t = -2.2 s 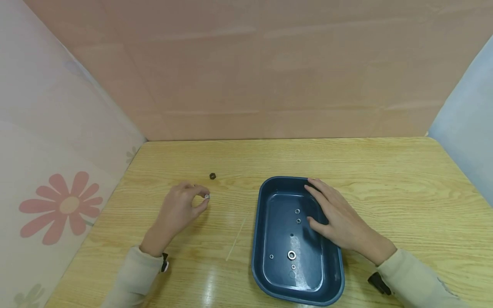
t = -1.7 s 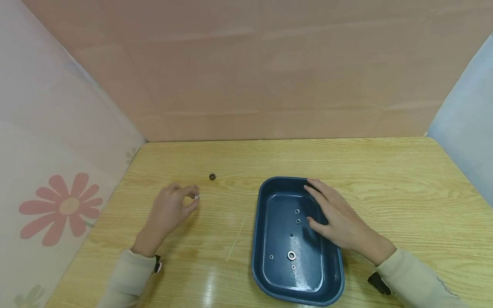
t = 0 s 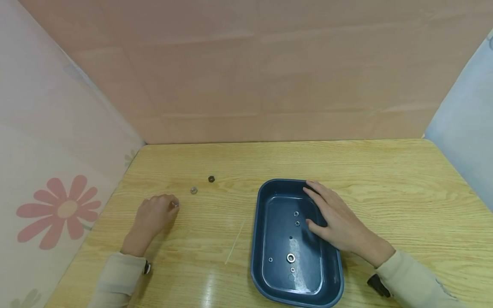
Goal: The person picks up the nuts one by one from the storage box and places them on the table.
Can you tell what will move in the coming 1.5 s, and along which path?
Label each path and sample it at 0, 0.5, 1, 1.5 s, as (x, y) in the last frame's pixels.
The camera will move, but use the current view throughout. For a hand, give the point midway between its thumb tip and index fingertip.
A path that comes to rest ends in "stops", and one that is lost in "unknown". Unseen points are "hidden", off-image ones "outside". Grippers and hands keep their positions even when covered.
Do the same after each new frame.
left hand: (178, 209) (179, 208) (190, 202) (204, 201)

